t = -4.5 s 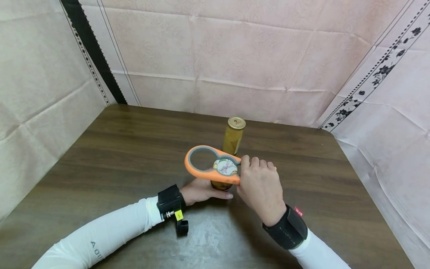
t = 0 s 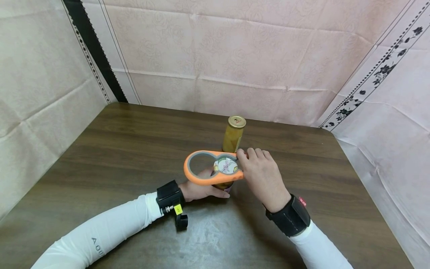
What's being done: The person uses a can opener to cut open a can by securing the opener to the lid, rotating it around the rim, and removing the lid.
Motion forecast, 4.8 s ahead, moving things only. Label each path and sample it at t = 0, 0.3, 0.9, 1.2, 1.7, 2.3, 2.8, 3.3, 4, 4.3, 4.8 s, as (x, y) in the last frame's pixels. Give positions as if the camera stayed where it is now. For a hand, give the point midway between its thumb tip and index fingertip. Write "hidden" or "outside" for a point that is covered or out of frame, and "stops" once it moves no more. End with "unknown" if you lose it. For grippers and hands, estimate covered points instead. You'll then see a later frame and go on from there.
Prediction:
left hand: (232, 182) (232, 180) (231, 177) (230, 176) (230, 178) (231, 177) (230, 178) (230, 177) (232, 176) (229, 165) (231, 163)
right hand: (243, 159) (243, 159) (241, 157) (241, 157) (241, 155) (240, 154) (239, 153) (235, 152) (234, 149) (235, 148) (236, 145)

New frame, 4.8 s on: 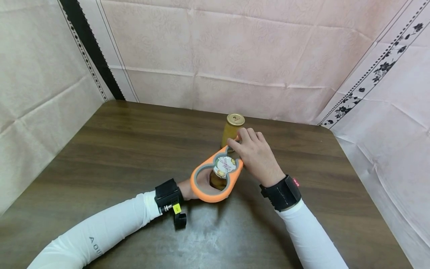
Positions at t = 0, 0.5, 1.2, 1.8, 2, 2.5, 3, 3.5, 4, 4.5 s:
right hand: (235, 143) (235, 143) (234, 143) (230, 144) (229, 144) (229, 144) (227, 143) stops

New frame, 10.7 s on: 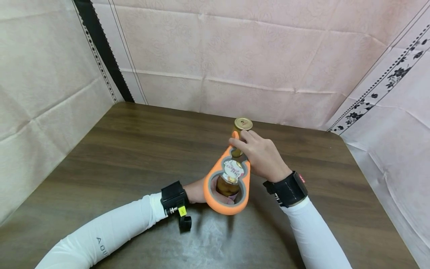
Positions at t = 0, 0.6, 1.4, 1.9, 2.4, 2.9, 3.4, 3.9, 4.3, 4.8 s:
orange and gray jar opener: (230, 179) (232, 177) (237, 172) (235, 176) (233, 174) (233, 161) (234, 146) (237, 139) stops
white printed jar lid: (232, 171) (236, 171) (241, 168) (240, 171) (238, 168) (235, 160) (239, 154) (243, 146) stops
left hand: (237, 171) (242, 168) (240, 180) (243, 170) (240, 189) (235, 195) (234, 191) stops
right hand: (233, 147) (237, 152) (238, 155) (244, 159) (244, 158) (249, 153) (246, 153) (247, 150) stops

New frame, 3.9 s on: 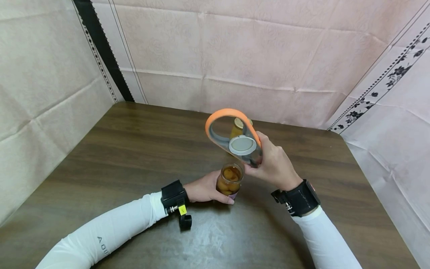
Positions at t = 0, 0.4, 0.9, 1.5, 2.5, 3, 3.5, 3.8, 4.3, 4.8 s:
orange and gray jar opener: (236, 138) (236, 137) (238, 136) (239, 133) (241, 133) (240, 135) (240, 139) (241, 143) (238, 147) (236, 148)
glass jar of fruit: (229, 182) (229, 181) (229, 180) (227, 177) (224, 172) (221, 167) (219, 167) (219, 166) (216, 160) (212, 157)
white printed jar lid: (243, 145) (242, 144) (244, 142) (244, 138) (248, 138) (247, 139) (248, 142) (249, 146) (247, 148) (244, 150)
left hand: (235, 192) (235, 192) (234, 191) (232, 187) (229, 180) (226, 174) (225, 174) (225, 175) (222, 169) (219, 166)
right hand: (247, 149) (247, 148) (247, 148) (249, 146) (251, 144) (251, 146) (252, 146) (255, 145) (253, 147) (250, 148)

